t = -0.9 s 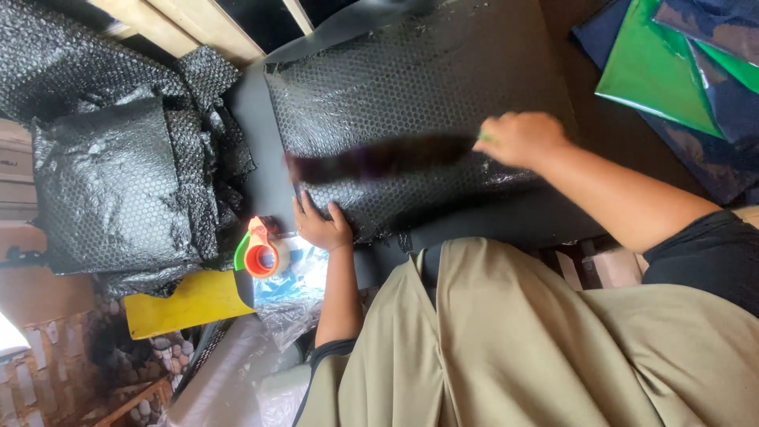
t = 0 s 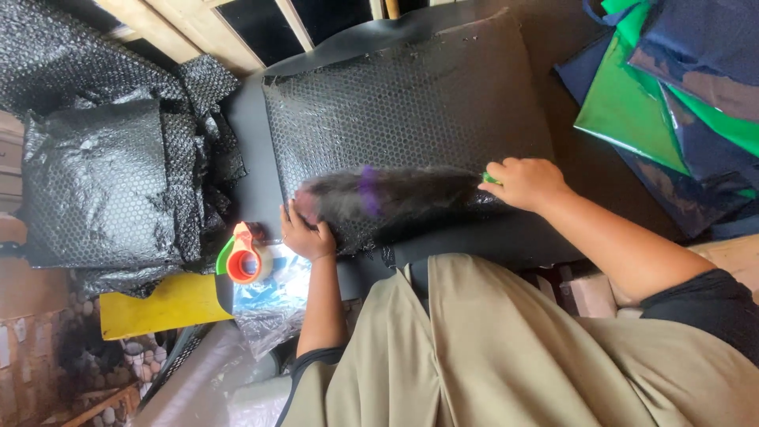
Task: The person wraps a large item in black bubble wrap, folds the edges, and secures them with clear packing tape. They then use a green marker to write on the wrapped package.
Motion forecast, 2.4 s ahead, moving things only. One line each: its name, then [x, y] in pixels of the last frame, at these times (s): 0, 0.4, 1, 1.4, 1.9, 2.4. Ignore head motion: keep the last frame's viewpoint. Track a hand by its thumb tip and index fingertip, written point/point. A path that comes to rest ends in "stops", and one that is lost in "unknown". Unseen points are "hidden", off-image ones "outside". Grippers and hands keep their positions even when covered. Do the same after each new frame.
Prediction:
dark feather duster with purple band and green handle: [391, 192] [430, 87] [447, 166] [549, 57] [617, 70] [594, 74]
large package wrapped in black bubble wrap: [407, 128] [407, 128] [407, 128] [407, 128] [414, 128] [423, 151]
left hand: [319, 214]/[291, 200] [319, 212]/[290, 200] [313, 209]/[289, 197] [311, 208]/[287, 195] [288, 180]/[274, 179] [328, 219]/[305, 229]
right hand: [485, 175]/[500, 175] [519, 158]/[532, 165] [545, 202]/[563, 205] [583, 158]/[590, 172] [642, 144]/[655, 137] [530, 105]/[544, 100]

